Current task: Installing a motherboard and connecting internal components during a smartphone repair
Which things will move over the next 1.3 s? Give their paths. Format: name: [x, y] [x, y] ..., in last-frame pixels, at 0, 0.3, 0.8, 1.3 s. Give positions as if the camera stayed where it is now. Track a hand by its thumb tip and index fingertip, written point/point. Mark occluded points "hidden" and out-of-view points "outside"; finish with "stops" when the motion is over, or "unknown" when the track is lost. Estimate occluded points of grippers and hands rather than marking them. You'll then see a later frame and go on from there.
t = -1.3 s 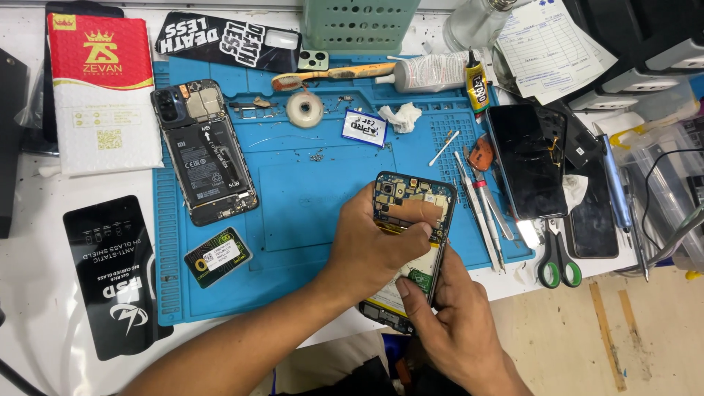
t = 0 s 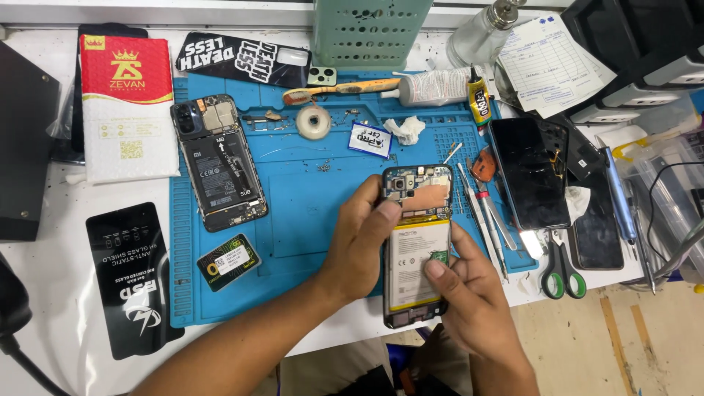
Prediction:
opened smartphone with white battery and copper-shielded motherboard: [417, 246] [404, 267] [380, 305] [375, 315]
left hand: [396, 203]/[406, 210] [333, 169]/[375, 170] [344, 226]/[377, 209] [346, 222]/[373, 219]
right hand: [430, 264]/[425, 219] [421, 269]/[398, 232] [386, 293]/[359, 266] [380, 296]/[351, 271]

